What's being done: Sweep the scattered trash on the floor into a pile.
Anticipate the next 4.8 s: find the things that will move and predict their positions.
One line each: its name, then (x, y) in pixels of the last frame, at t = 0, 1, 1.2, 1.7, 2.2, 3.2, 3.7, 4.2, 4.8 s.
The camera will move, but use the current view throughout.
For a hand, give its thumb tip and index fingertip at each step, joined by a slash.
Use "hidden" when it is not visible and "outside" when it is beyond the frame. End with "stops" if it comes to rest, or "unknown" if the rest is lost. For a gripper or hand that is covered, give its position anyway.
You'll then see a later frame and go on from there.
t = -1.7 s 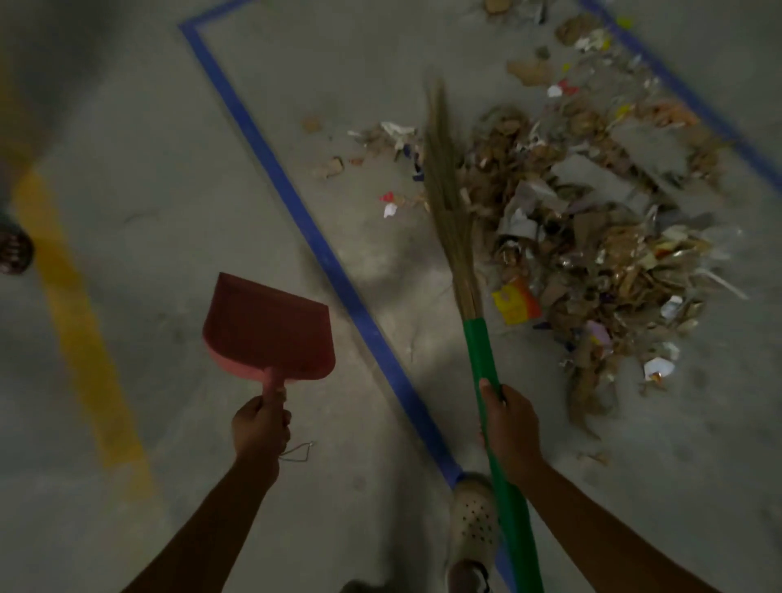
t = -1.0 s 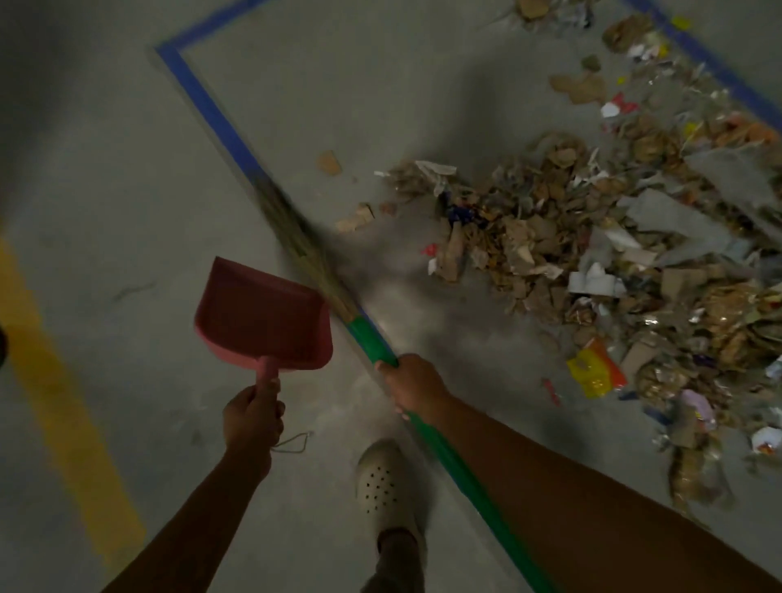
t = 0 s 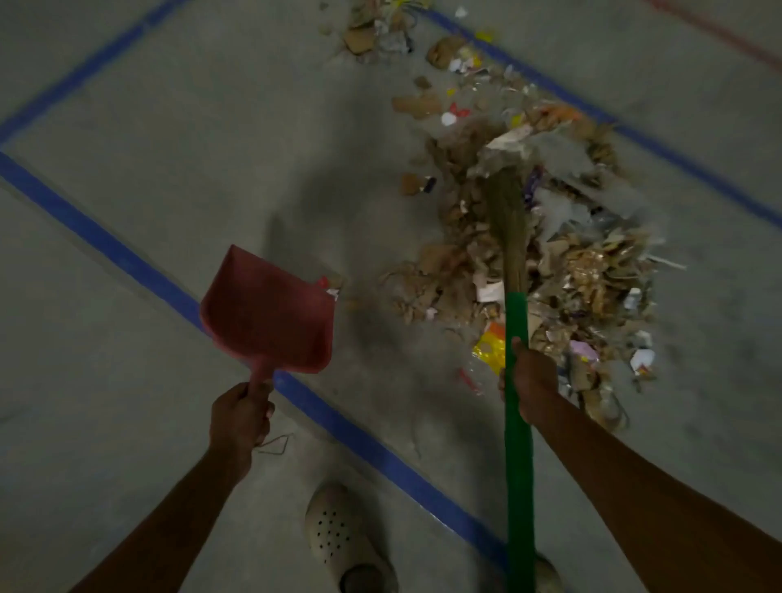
pink plastic dustpan: (269, 314) (288, 364) (323, 352) (361, 350) (404, 330) (497, 268) (598, 342) (547, 273) (469, 142)
grass broom with green handle: (517, 324) (452, 392) (504, 364) (504, 421) (602, 384) (776, 509) outside outside (532, 267)
pile of cardboard, paper and plastic scraps: (544, 232) (555, 250) (556, 258) (560, 260) (576, 240) (662, 231) (662, 231) (662, 231) (590, 136)
left hand: (267, 384)/(272, 396) (297, 433)/(300, 445) (326, 410)/(326, 432) (362, 415)/(365, 429) (393, 395)/(394, 417) (438, 350)/(433, 383) (531, 411)/(519, 440) (486, 339)/(483, 353) (428, 185)/(421, 189)
right hand: (513, 335)/(501, 362) (466, 416)/(471, 440) (509, 388)/(505, 409) (526, 455)/(530, 470) (611, 408)/(612, 432) (759, 569)/outside outside outside (517, 268)/(505, 283)

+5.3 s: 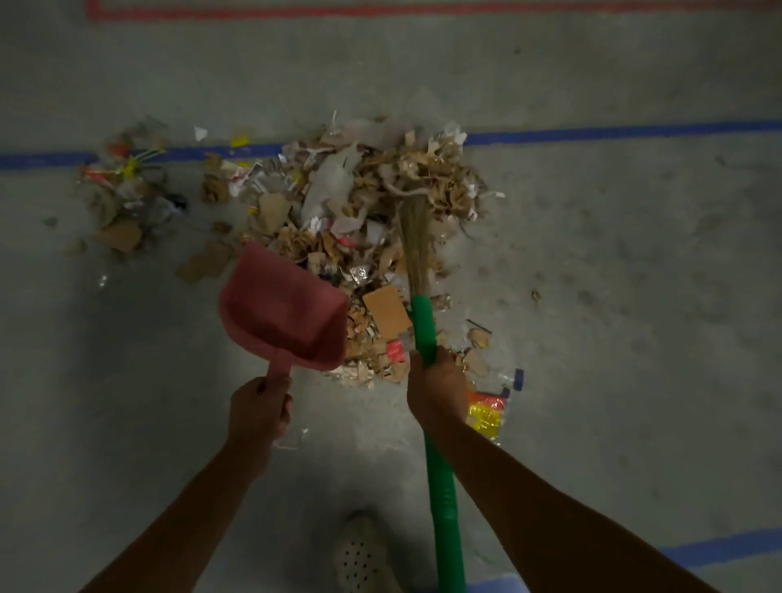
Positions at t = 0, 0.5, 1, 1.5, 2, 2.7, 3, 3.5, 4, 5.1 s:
pink plastic dustpan: (285, 311) (318, 355) (392, 428) (316, 448) (147, 428) (58, 426) (32, 345) outside outside outside
grass broom with green handle: (424, 328) (503, 365) (646, 491) (448, 538) (358, 429) (262, 408) (249, 321) (98, 282) (93, 315) (121, 320)
pile of cardboard, paper and plastic scraps: (360, 226) (384, 245) (384, 245) (362, 273) (363, 238) (363, 238) (363, 238) (363, 238) (363, 238) (296, 212)
left hand: (288, 377)/(285, 396) (331, 433)/(332, 454) (392, 513)/(397, 551) (309, 521)/(304, 553) (157, 507)/(148, 546) (77, 496)/(67, 536) (58, 420)/(55, 434) outside outside outside
right hand: (419, 346)/(425, 356) (510, 399)/(515, 396) (633, 525)/(627, 546) (436, 568)/(441, 581) (342, 473)/(352, 479) (259, 462)/(286, 448) (247, 366)/(268, 357) (87, 305)/(124, 316) (88, 323)/(103, 342) (104, 340)/(107, 365)

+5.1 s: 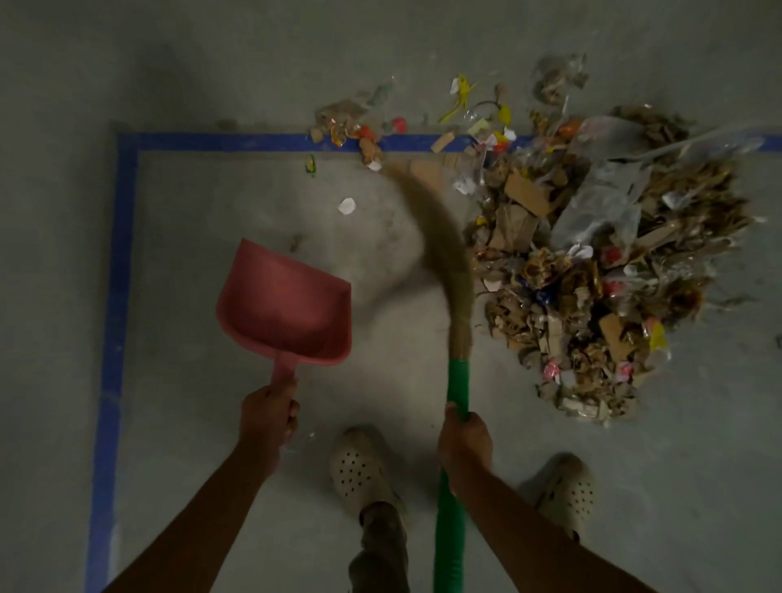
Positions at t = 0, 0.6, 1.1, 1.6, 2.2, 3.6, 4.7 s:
pink plastic dustpan: (286, 306) (215, 300) (222, 290) (253, 175) (90, 179) (309, 61) outside
grass broom with green handle: (458, 377) (364, 322) (408, 302) (469, 236) (204, 224) (459, 153) (564, 11)
pile of cardboard, paper and plastic scraps: (599, 251) (576, 230) (576, 230) (618, 183) (473, 148) (590, 194) (614, 220)
left hand: (295, 382)/(291, 397) (238, 377)/(240, 389) (243, 367)/(238, 377) (264, 251)/(262, 268) (96, 222)/(91, 255) (285, 89)/(283, 138) outside
right hand: (454, 401)/(450, 424) (366, 360)/(369, 377) (402, 320)/(400, 345) (454, 268)/(438, 289) (205, 240)/(220, 262) (445, 163)/(426, 179) (556, 12)/(536, 39)

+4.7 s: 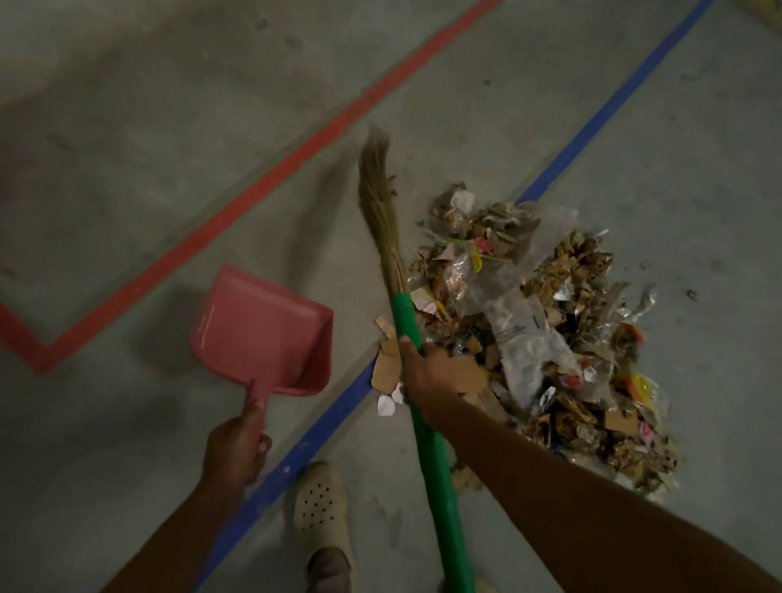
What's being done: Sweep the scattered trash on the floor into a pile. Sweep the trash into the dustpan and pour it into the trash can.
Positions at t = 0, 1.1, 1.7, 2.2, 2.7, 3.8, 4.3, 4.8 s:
pink plastic dustpan: (264, 335) (317, 318) (347, 409) (394, 469) (454, 466) (504, 463) (498, 454) (596, 497)
grass broom with green handle: (407, 324) (467, 370) (508, 485) (561, 551) (650, 587) outside (594, 567) outside
pile of cardboard, paper and plastic scraps: (538, 330) (538, 330) (538, 330) (532, 344) (535, 351) (514, 323) (516, 317) (538, 320)
left hand: (262, 391)/(258, 435) (302, 375)/(301, 402) (344, 455)/(344, 495) (380, 507)/(373, 539) (436, 490)/(406, 519) (483, 465)/(467, 486) (473, 454)/(467, 467) (581, 505)/(572, 517)
right hand: (404, 335)/(403, 360) (459, 401)/(445, 416) (519, 520)/(524, 542) (567, 582)/outside outside outside (595, 585)/outside outside

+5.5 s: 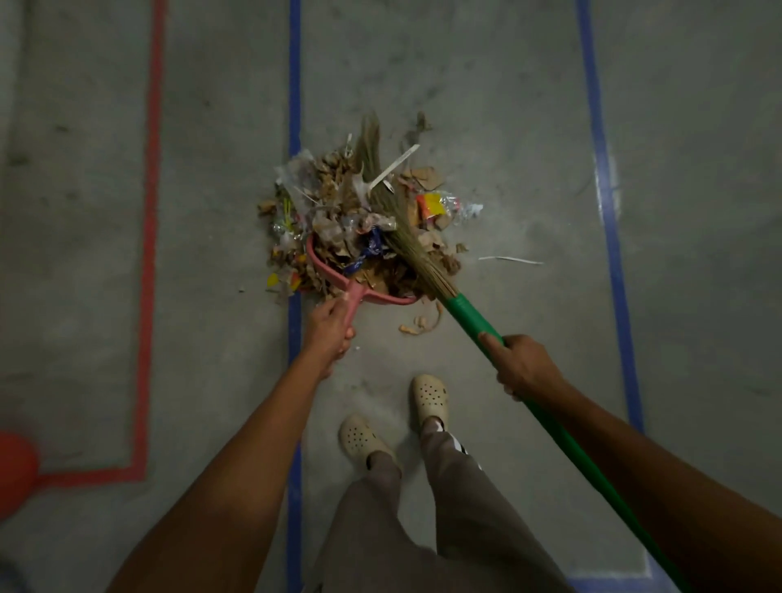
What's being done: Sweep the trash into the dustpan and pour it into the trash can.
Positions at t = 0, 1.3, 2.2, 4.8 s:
pink plastic dustpan: (363, 267) (256, 270) outside outside
grass broom with green handle: (472, 320) (428, 292) outside outside
left hand: (346, 294)/(354, 304) (251, 325)/(266, 319) outside outside
right hand: (482, 332)/(492, 360) (450, 314)/(469, 339) outside/(36, 447) outside

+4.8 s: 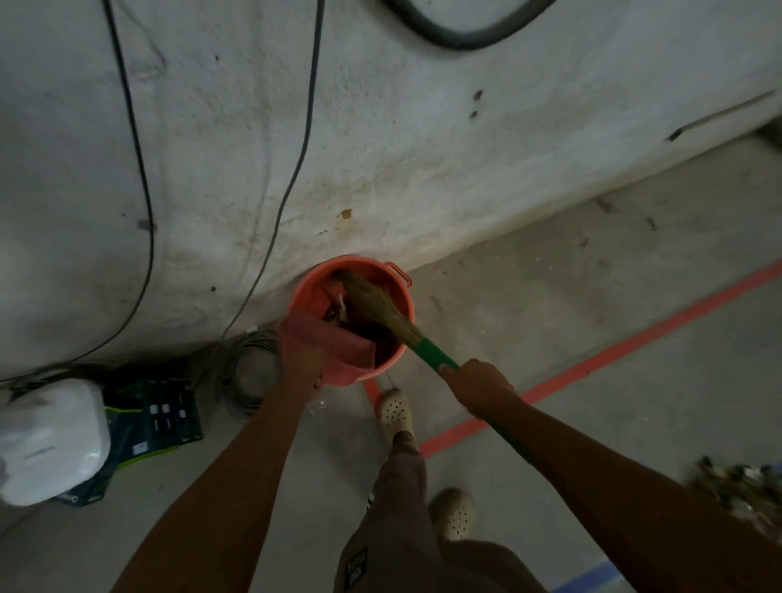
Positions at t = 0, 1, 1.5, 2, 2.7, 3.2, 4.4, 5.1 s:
pink plastic dustpan: (326, 345) (555, 478) outside outside outside outside outside outside
grass broom with green handle: (434, 356) outside outside outside outside outside outside outside
pile of cardboard, paper and plastic scraps: (742, 492) (742, 492) (742, 492) (742, 492) (742, 492) (742, 492) (742, 492) outside
left hand: (323, 355)/(322, 369) (508, 534)/(492, 559) outside outside outside outside outside outside
right hand: (442, 365)/(460, 392) outside outside outside outside outside outside outside

